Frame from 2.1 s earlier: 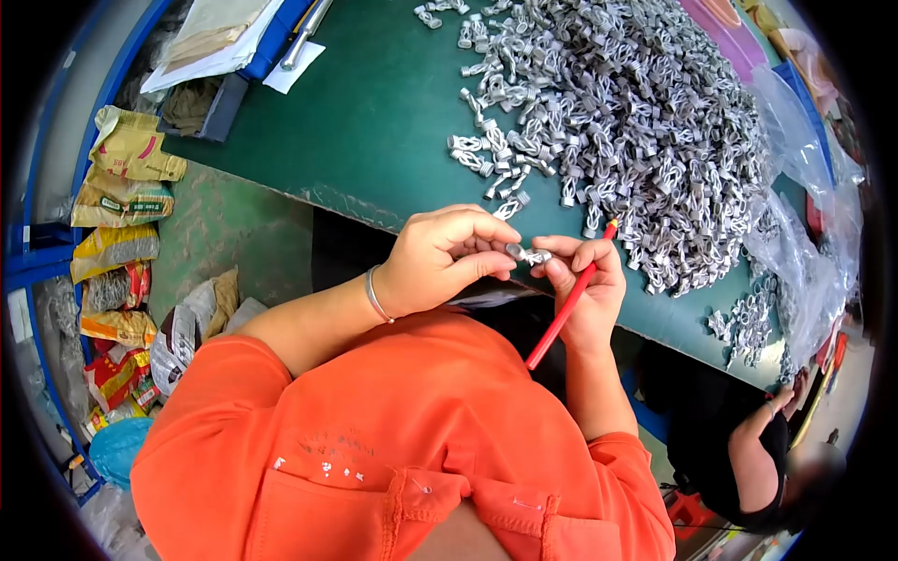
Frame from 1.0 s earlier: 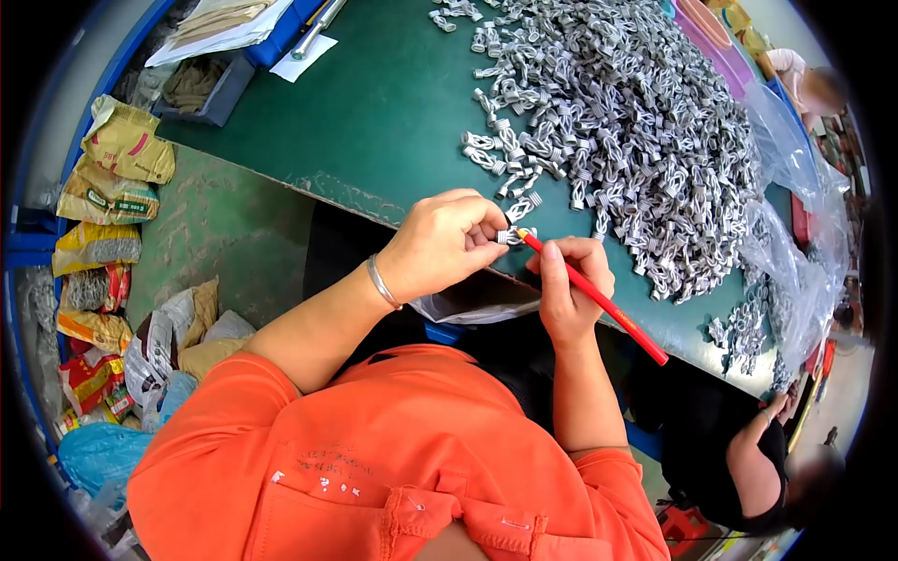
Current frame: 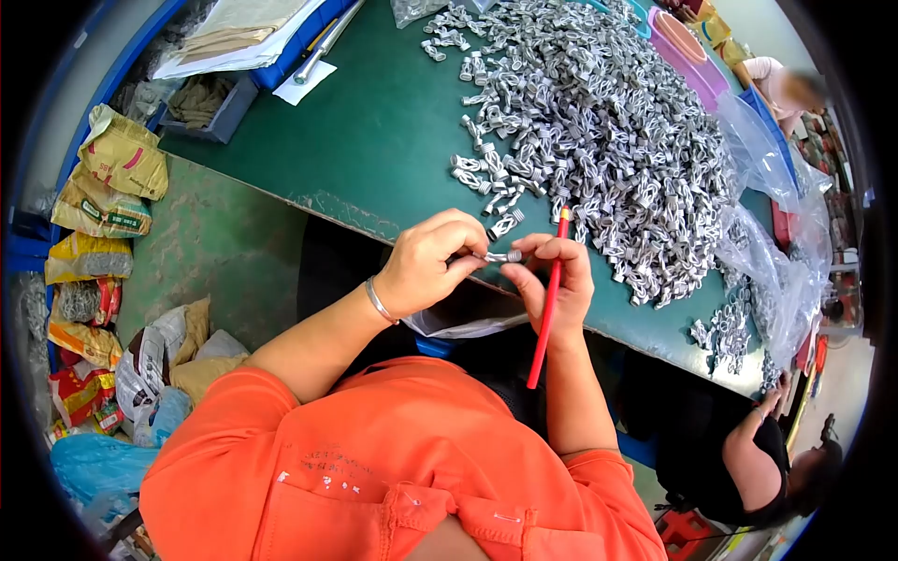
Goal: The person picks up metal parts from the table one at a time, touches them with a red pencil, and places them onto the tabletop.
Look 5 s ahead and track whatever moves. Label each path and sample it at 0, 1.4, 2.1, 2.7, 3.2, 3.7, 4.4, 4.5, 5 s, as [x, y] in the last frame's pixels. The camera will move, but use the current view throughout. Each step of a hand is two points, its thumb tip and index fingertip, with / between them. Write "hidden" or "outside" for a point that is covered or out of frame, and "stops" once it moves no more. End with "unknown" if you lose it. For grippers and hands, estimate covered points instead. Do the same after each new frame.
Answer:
red pencil: [549, 299] [535, 281] [559, 321] [552, 318] [573, 299] [560, 304] [552, 310] [550, 308] [551, 302]
silver knot-shaped metal part: [505, 223] [522, 219] [503, 280] hidden hidden hidden hidden hidden hidden
silver knot-shaped metal part: hidden hidden hidden [502, 201] [516, 256] [512, 265] hidden hidden hidden
silver knot-shaped metal part: hidden hidden hidden hidden [502, 200] [502, 200] [502, 200] [502, 199] [512, 250]
left hand: [479, 258]/[478, 247] [474, 242]/[480, 219] [485, 287]/[488, 269] [497, 218]/[505, 202] [496, 245]/[507, 247] [498, 279]/[510, 245] [495, 233]/[494, 208] [489, 216]/[491, 195] [490, 254]/[493, 240]
right hand: [506, 262]/[538, 254] [524, 237]/[539, 235] [520, 290]/[556, 279] [527, 270]/[540, 273] [542, 253]/[564, 249] [518, 274]/[553, 265] [515, 273]/[535, 273] [520, 266]/[537, 266] [523, 259]/[540, 260]

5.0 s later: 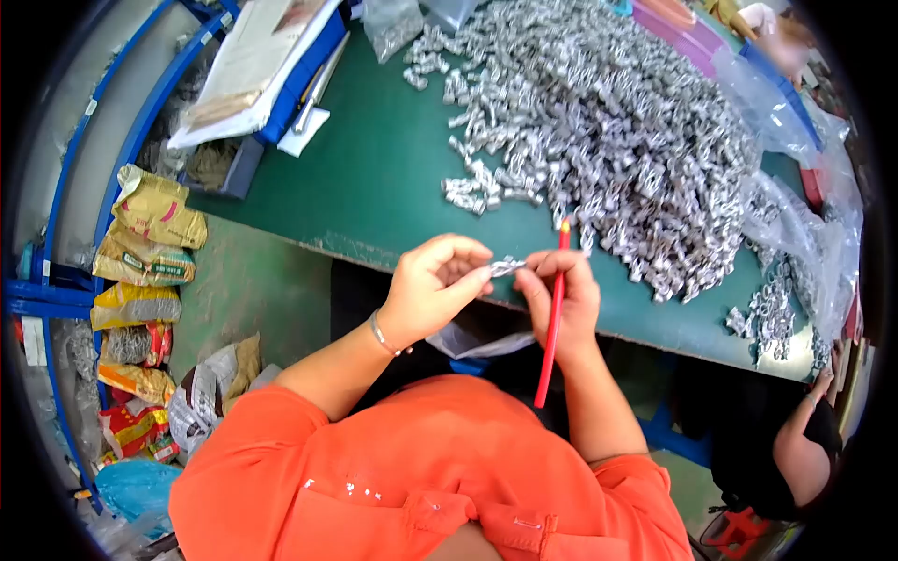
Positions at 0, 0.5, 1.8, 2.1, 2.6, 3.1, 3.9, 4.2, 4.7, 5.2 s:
red pencil: [554, 313] [559, 307] [546, 267] [563, 284] [575, 353] [556, 378] [534, 335] [551, 341] [547, 347] [551, 301]
silver knot-shaped metal part: hidden hidden [529, 233] [542, 234] [526, 306] [506, 328] hidden hidden hidden hidden
silver knot-shaped metal part: hidden hidden [499, 241] [497, 234] [495, 238] [495, 238] [489, 289] [494, 308] [483, 323] hidden
silver knot-shaped metal part: hidden hidden [510, 250] [509, 247] [507, 243] [507, 243] [507, 243] [507, 243] [507, 243] [535, 250]
left hand: [485, 272]/[487, 257] outside [491, 253]/[492, 230] [486, 260]/[489, 231] [502, 308]/[507, 285] [481, 329]/[486, 312] [477, 295]/[484, 271] [480, 315]/[482, 286] [473, 329]/[469, 320] [469, 310]/[472, 294]
right hand: [521, 272]/[538, 272] [531, 263]/[544, 263] [552, 238]/[548, 228] [558, 251]/[572, 246] [543, 312]/[573, 306] [521, 348]/[567, 348] [507, 297]/[534, 306] [521, 302]/[546, 293] [523, 305]/[549, 311] [541, 257]/[559, 266]

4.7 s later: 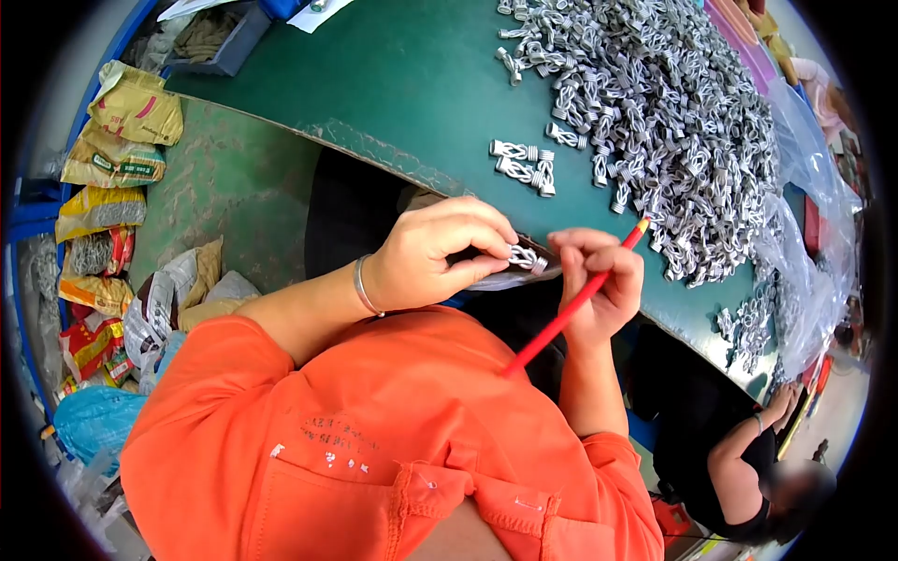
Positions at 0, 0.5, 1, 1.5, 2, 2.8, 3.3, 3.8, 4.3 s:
red pencil: [578, 300] [581, 250] [605, 289] [582, 301] [553, 239] [574, 298] [571, 271] [570, 286] [569, 302]
silver knot-shaped metal part: [546, 173] [574, 191] [546, 230] [544, 245] hidden hidden hidden hidden hidden
silver knot-shaped metal part: [518, 171] [518, 171] [518, 171] [518, 171] [530, 178] [531, 238] hidden hidden hidden
silver knot-shaped metal part: [514, 150] [514, 150] [514, 150] [514, 150] [514, 150] [514, 150] [532, 180] [530, 223] [527, 251]
left hand: [499, 262]/[501, 251] [493, 239]/[504, 221] [530, 237]/[540, 206] [511, 253]/[522, 229] [489, 232]/[497, 196] [497, 247]/[489, 234] [512, 181]/[516, 166] [505, 227]/[510, 198] [502, 258]/[508, 246]
right hand: [559, 247]/[589, 261] [581, 200]/[598, 214] [580, 228]/[600, 234] [555, 261]/[599, 266] [544, 192]/[565, 199] [544, 257]/[590, 269] [561, 221]/[585, 226] [549, 240]/[581, 243] [536, 266]/[577, 271]

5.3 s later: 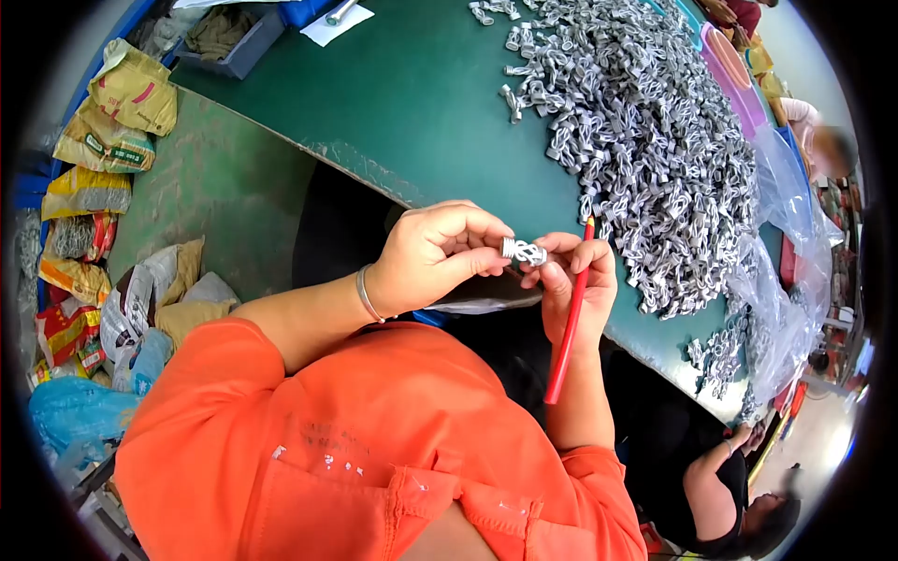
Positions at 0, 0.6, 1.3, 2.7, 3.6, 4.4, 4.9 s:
red pencil: [574, 310] [578, 275] [589, 318] [582, 309] [593, 335] [743, 533] hidden
silver knot-shaped metal part: [586, 208] [593, 238] [527, 263] hidden hidden hidden hidden
silver knot-shaped metal part: hidden hidden hidden [573, 241] [549, 263] hidden hidden
silver knot-shaped metal part: [511, 104] [511, 104] [511, 104] [511, 104] [511, 104] [511, 104] [530, 133]
left hand: [500, 259]/[509, 238] [485, 296]/[498, 281] [502, 271]/[512, 243] outside/[638, 551] [520, 268]/[521, 233] [510, 186]/[518, 170] [547, 145]/[558, 122]
right hand: [544, 266]/[572, 262] [584, 241]/[598, 251] [552, 262]/[573, 267] [575, 262]/[598, 275] [570, 279]/[597, 288] [798, 499]/[799, 489] unknown

